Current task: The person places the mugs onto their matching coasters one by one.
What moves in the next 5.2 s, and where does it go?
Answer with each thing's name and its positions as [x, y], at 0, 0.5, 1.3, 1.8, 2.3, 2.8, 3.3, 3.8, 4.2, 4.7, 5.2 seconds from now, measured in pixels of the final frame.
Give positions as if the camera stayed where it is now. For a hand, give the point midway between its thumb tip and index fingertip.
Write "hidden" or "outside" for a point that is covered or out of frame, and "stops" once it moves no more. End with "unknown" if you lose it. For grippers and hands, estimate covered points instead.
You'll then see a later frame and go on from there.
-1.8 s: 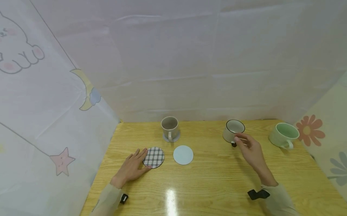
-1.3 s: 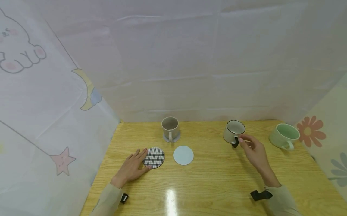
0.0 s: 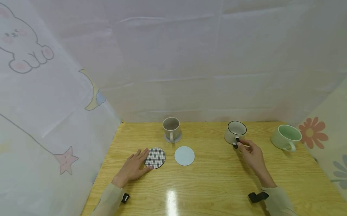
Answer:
right hand: [243, 142] [242, 143] [239, 143] [239, 143] [240, 143] [241, 143] [241, 143] [238, 146] [237, 147] [236, 150] [235, 154]

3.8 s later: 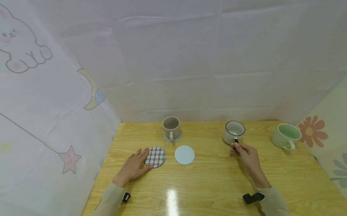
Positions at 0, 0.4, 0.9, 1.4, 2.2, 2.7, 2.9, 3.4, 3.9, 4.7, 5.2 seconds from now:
white mug with black rim and handle: [234, 132] [233, 133] [233, 135] [233, 138] [228, 141] [224, 141] [221, 142] [216, 143] [211, 143] [205, 145] [201, 145]
right hand: [238, 144] [237, 146] [236, 149] [235, 152] [229, 157] [225, 159] [223, 160] [217, 162] [212, 165] [204, 168] [200, 168]

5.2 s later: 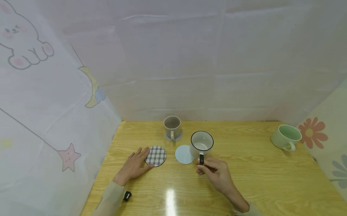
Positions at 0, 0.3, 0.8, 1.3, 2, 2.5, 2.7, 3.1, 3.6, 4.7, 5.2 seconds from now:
white mug with black rim and handle: [202, 145] [200, 144] [196, 144] [191, 144] [185, 145] [181, 145] [179, 145] [176, 145] [174, 145] [166, 146] [163, 147]
right hand: [201, 167] [199, 167] [195, 166] [191, 166] [185, 167] [180, 166] [178, 167] [175, 167] [172, 167] [165, 167] [162, 167]

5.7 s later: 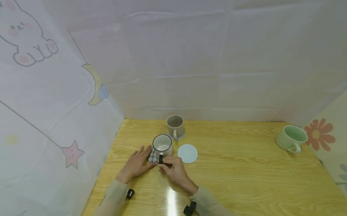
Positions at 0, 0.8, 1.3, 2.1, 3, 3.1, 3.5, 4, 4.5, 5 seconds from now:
white mug with black rim and handle: [163, 146] [159, 147] [158, 147] [158, 147] stops
right hand: [161, 166] [158, 165] [156, 166] [156, 166] [154, 167] [154, 167] [154, 168] [155, 168] [157, 167] [162, 165]

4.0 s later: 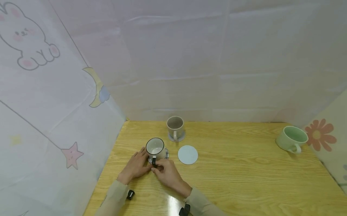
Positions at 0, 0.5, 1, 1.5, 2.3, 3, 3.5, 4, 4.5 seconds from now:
left hand: [155, 158] [153, 156] [148, 153] [145, 149] [148, 146] [155, 148] [164, 148] [172, 149] [176, 149]
right hand: [154, 169] [156, 168] [161, 166] [168, 165] [183, 159] [198, 155] [207, 154] [219, 154] [229, 152]

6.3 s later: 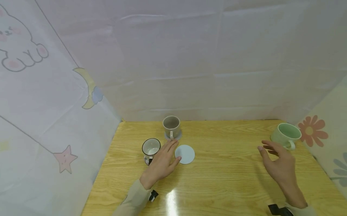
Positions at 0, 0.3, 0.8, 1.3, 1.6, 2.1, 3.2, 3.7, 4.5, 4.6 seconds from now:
right hand: [266, 145] [269, 145] [276, 145] [284, 145] [287, 144] [291, 143] [294, 142] [297, 142] stops

